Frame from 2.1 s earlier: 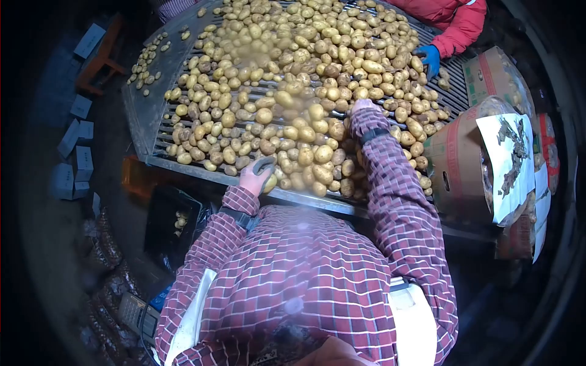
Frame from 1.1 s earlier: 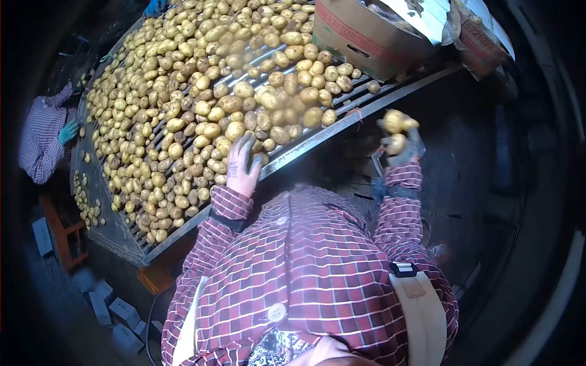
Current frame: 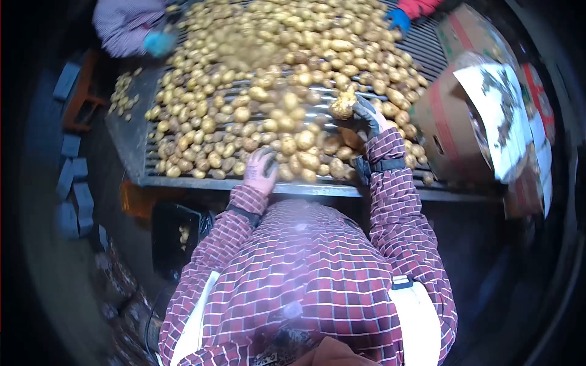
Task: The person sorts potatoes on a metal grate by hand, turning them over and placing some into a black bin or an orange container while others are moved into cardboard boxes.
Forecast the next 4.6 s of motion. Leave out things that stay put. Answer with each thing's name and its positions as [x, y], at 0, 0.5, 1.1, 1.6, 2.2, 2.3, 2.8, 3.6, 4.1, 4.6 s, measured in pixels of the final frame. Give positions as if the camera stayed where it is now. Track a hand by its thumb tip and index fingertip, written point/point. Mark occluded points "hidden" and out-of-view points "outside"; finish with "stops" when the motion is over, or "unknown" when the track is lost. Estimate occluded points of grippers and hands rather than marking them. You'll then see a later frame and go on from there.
rough blemished potato: [343, 105] [441, 231] hidden hidden hidden hidden hidden hidden hidden hidden
handful of yellow potatoes: hidden hidden hidden [256, 170] [176, 188] [169, 186] [148, 172] [153, 232] hidden hidden
greenish potato: hidden hidden hidden hidden hidden hidden hidden [169, 113] [175, 109] [334, 178]
left hand: [275, 167]/[274, 155] [278, 169]/[279, 157] [274, 168]/[276, 156] [254, 165]/[261, 156] [172, 177]/[177, 170] [164, 174]/[171, 165] [145, 164]/[150, 150] [149, 228]/[152, 222] [143, 179]/[137, 172] [162, 120]/[159, 112]
right hand: [355, 105]/[345, 94] [445, 231]/[445, 218] [375, 154]/[376, 139] [293, 158]/[289, 138] [203, 126]/[201, 120] [200, 133]/[196, 120] [192, 118]/[199, 99] [171, 120]/[168, 112] [175, 117]/[174, 105] [351, 165]/[341, 163]

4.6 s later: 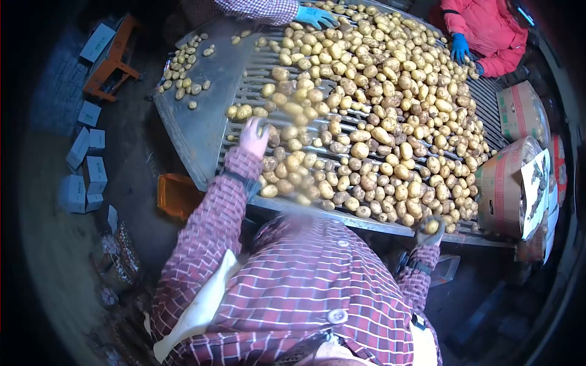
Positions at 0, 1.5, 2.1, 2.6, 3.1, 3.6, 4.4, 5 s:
greenish potato: [430, 226] [411, 242] [451, 280] hidden hidden hidden hidden hidden
yellow-green potato: hidden [356, 122] [459, 273] hidden hidden hidden hidden hidden
handful of yellow potatoes: hidden hidden hidden hidden hidden [357, 196] [289, 197] [259, 196]
left hand: [267, 129]/[263, 118] [351, 118]/[354, 112] [361, 191]/[364, 186] [350, 194]/[352, 188] [322, 198]/[325, 191] [331, 198]/[336, 179] [294, 183]/[300, 170] [260, 189]/[267, 177]
right hand: [446, 219]/[438, 215] [418, 231]/[416, 223] [464, 278]/[462, 269] [460, 215]/[462, 210] [423, 187]/[432, 174] [386, 177]/[386, 164] [374, 145]/[382, 128] [280, 195]/[271, 163]

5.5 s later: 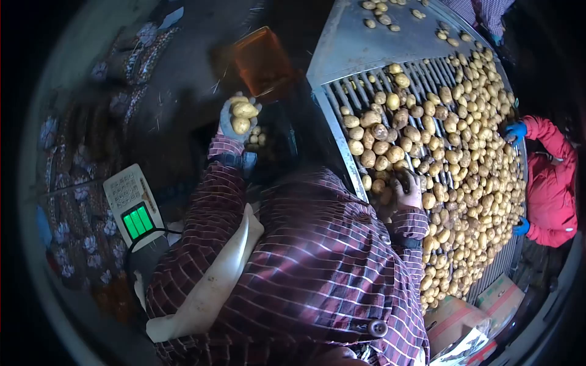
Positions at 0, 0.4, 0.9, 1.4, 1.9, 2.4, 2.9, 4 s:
handful of tan potatoes: hidden hidden hidden [367, 116] [360, 135] [360, 122] [281, 124] hidden
left hand: [229, 100]/[242, 94] [256, 111]/[252, 109] [374, 130]/[382, 108] [367, 116]/[372, 107] [373, 119]/[381, 124] [363, 102]/[379, 111] [278, 109]/[294, 115] [398, 84]/[412, 80]
right hand: [394, 182]/[402, 171] [395, 181]/[404, 171] [399, 185]/[406, 177] [404, 134]/[413, 124] [435, 123]/[445, 117] [441, 119]/[437, 111] [440, 146]/[444, 141] [445, 131]/[452, 120]

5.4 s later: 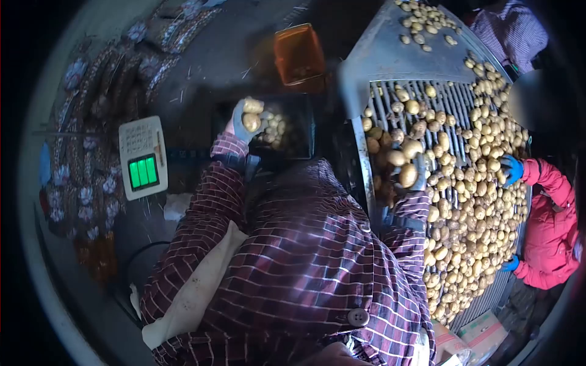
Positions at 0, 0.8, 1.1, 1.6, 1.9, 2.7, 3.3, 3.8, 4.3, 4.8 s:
handful of yellow potatoes: [406, 162] [241, 144] hidden hidden hidden hidden hidden hidden hidden hidden
handful of oval potatoes: hidden hidden hidden hidden hidden hidden [454, 156] [429, 164] hidden hidden
left hand: [241, 101]/[254, 99] [241, 134]/[238, 132] [262, 172]/[258, 154] [276, 162]/[273, 150] [341, 136]/[344, 126] [381, 146]/[388, 138] [407, 117]/[420, 113] [354, 87]/[361, 89] [280, 114]/[277, 109] [422, 140]/[429, 128]
right hand: [420, 156]/[406, 147] [344, 178]/[341, 173] [346, 201]/[343, 196] [389, 198]/[391, 193] [404, 156]/[417, 154] [446, 133]/[451, 136] [463, 150]/[455, 147] [449, 158]/[431, 147] [345, 153]/[344, 142] [388, 192]/[384, 185]

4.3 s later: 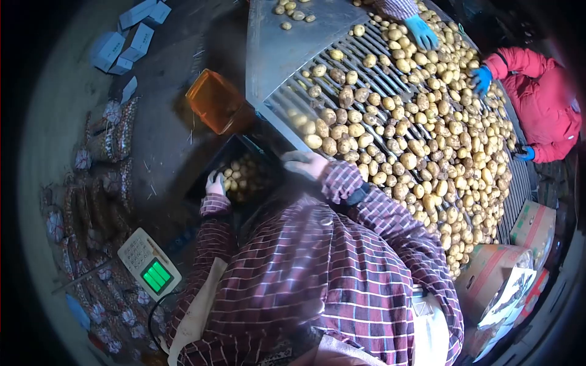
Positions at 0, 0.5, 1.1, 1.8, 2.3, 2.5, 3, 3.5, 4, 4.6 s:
handful of brown potatoes: hidden hidden [373, 175] [360, 177] [401, 220] [411, 253] [405, 323] hidden hidden hidden
left hand: [224, 166]/[221, 163] [355, 104]/[354, 88] [336, 83]/[341, 69] [315, 131]/[331, 125] [394, 206]/[413, 204] [415, 255]/[439, 251] [408, 289]/[423, 286] [368, 178]/[376, 169] [345, 173]/[355, 161] [350, 170]/[359, 161]
right hand: [286, 170]/[282, 159] [347, 175]/[342, 169] [382, 165]/[380, 156] [359, 165]/[355, 162] [403, 215]/[413, 192] [427, 246]/[425, 231] [411, 327]/[416, 317] [453, 292]/[454, 287] [463, 226]/[471, 223] [422, 110]/[429, 107]

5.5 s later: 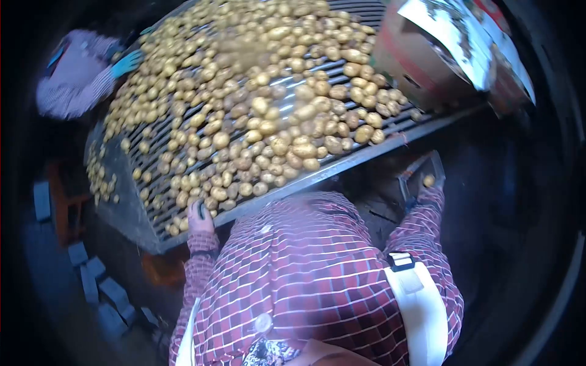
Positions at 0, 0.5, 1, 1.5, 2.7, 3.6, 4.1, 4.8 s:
pair of yellow potatoes: hidden hidden [240, 128] [190, 165] hidden hidden hidden hidden
left hand: [204, 207]/[202, 200] [201, 205]/[196, 200] [202, 207]/[196, 202] [187, 211]/[184, 198] [169, 230]/[158, 227] [186, 197]/[178, 192] [142, 256]/[143, 251] [167, 227]/[163, 224]
right hand: [437, 171]/[432, 169] [292, 112]/[290, 98] [228, 126]/[222, 120] [186, 172]/[177, 156] [168, 175]/[161, 170] [194, 154]/[192, 151] [179, 213]/[176, 212] [198, 157]/[194, 151]

